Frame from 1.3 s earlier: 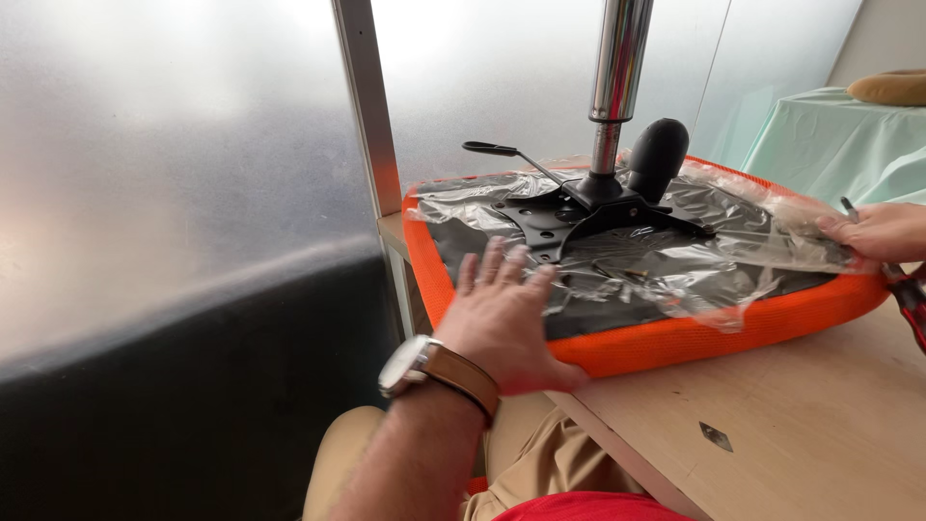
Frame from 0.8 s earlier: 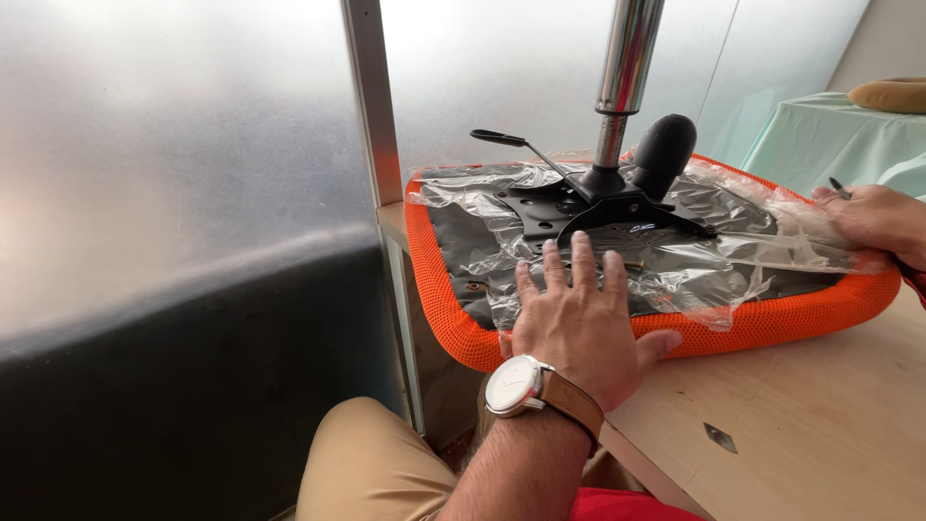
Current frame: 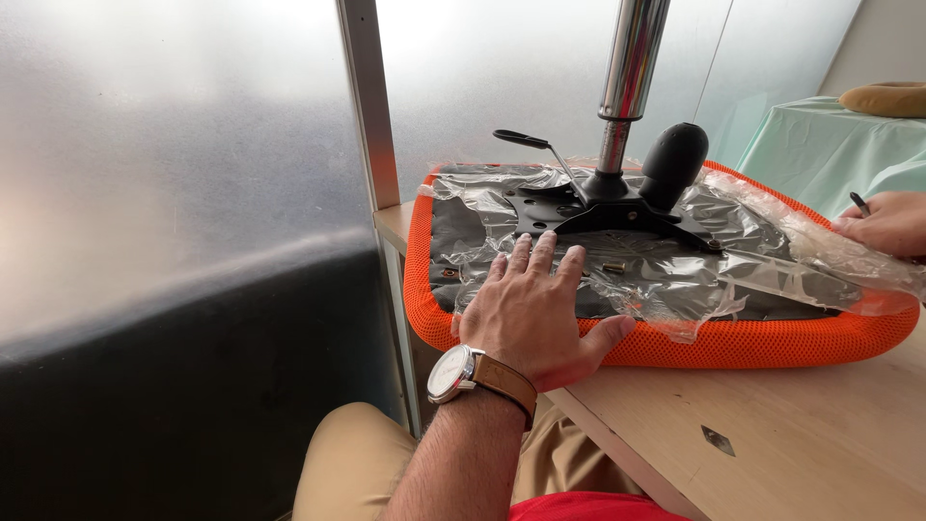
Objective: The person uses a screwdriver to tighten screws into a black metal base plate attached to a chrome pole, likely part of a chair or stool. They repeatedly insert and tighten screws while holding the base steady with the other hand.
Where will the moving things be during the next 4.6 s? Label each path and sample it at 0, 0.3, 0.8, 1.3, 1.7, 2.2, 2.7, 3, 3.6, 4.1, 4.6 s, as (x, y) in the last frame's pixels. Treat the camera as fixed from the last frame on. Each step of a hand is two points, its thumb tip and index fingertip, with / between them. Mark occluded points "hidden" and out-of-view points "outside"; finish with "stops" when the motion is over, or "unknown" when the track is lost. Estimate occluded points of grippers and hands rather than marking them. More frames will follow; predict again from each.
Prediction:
red and black screwdriver: (865, 208) (915, 163) (797, 176) (528, 169) (428, 213) (446, 224) (445, 222) (446, 195) (511, 107) (518, 115) (514, 117)
small metal screw: (574, 273) (574, 273) (574, 273) (574, 273) (566, 269) (547, 260) (530, 253) (522, 245) hidden hidden hidden
left hand: (626, 324)/(572, 247) (640, 271)/(581, 213) (747, 235)/(711, 188) (507, 150)/(513, 157) (413, 185)/(400, 190) (435, 199)/(430, 205) (435, 201)/(427, 206) (451, 170)/(436, 172) (533, 97)/(502, 82) (528, 118)/(474, 55) (513, 139)/(471, 45)
right hand: (826, 225)/(831, 242) (855, 175)/(845, 156) (839, 103)/(790, 104) (627, 191)/(617, 224) (568, 278)/(575, 261) (574, 270)/(566, 251) (532, 250)/(526, 235) (524, 250)/(519, 235) stops

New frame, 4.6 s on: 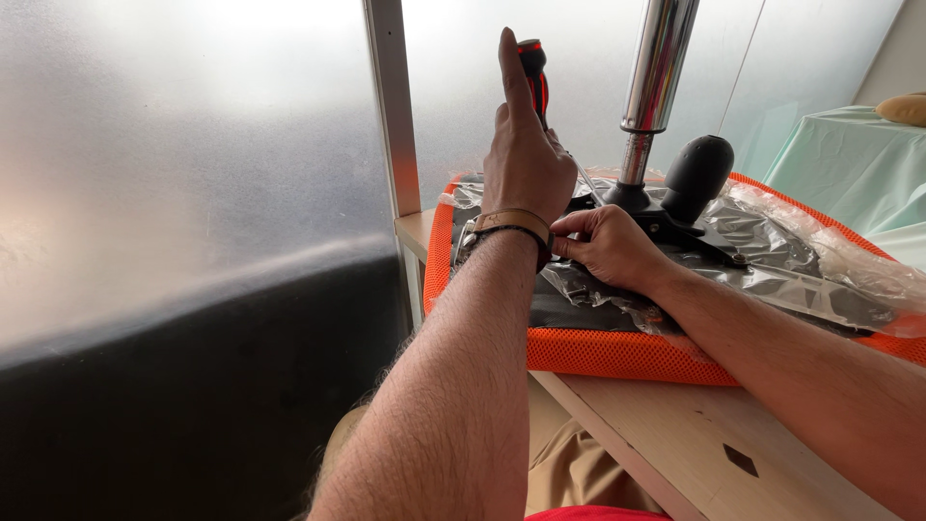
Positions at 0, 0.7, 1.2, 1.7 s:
red and black screwdriver: (540, 113) (585, 105) (558, 107) (565, 110)
left hand: (537, 135)/(500, 41) (578, 136)/(559, 36) (552, 130)/(524, 42) (561, 137)/(529, 46)

